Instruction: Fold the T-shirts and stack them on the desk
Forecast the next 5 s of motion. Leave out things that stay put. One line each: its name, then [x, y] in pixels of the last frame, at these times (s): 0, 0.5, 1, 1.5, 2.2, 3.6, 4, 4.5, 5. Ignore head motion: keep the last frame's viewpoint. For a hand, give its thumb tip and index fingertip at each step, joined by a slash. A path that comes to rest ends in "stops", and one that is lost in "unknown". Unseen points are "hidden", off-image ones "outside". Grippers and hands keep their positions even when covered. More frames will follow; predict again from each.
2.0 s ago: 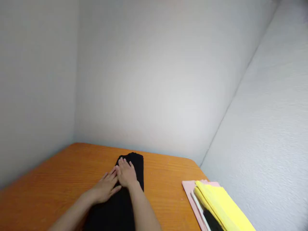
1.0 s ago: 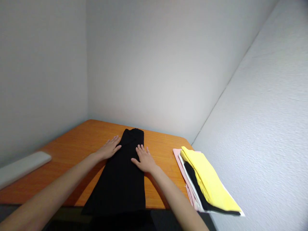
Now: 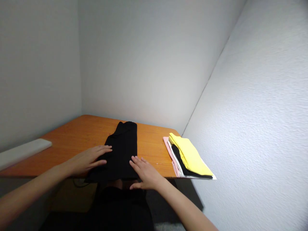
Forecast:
black T-shirt: [120, 153] [120, 153] [122, 162] [122, 155] [123, 153] [122, 160] [121, 160] [123, 160] [135, 154]
left hand: [105, 161]/[112, 151] [87, 178]/[108, 164] unknown
right hand: [130, 191]/[130, 161] [137, 179]/[131, 164] [143, 192]/[133, 184] [150, 142]/[149, 148] [142, 138]/[144, 136] [128, 144]/[135, 138] [127, 145]/[134, 138] [134, 150]/[139, 143] [146, 164]/[150, 160]

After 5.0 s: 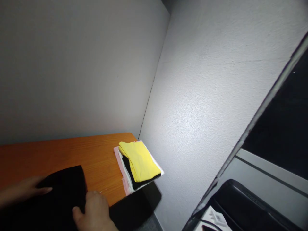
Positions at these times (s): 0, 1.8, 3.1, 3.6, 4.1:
black T-shirt: [55, 202] [141, 160] outside hidden outside
yellow T-shirt: [140, 161] [128, 161] hidden hidden hidden
black T-shirt: [130, 173] [129, 170] outside outside hidden
left hand: [57, 181]/[55, 183] [129, 158]/[122, 164] outside outside unknown
right hand: [75, 212]/[86, 198] [149, 164]/[154, 162] unknown

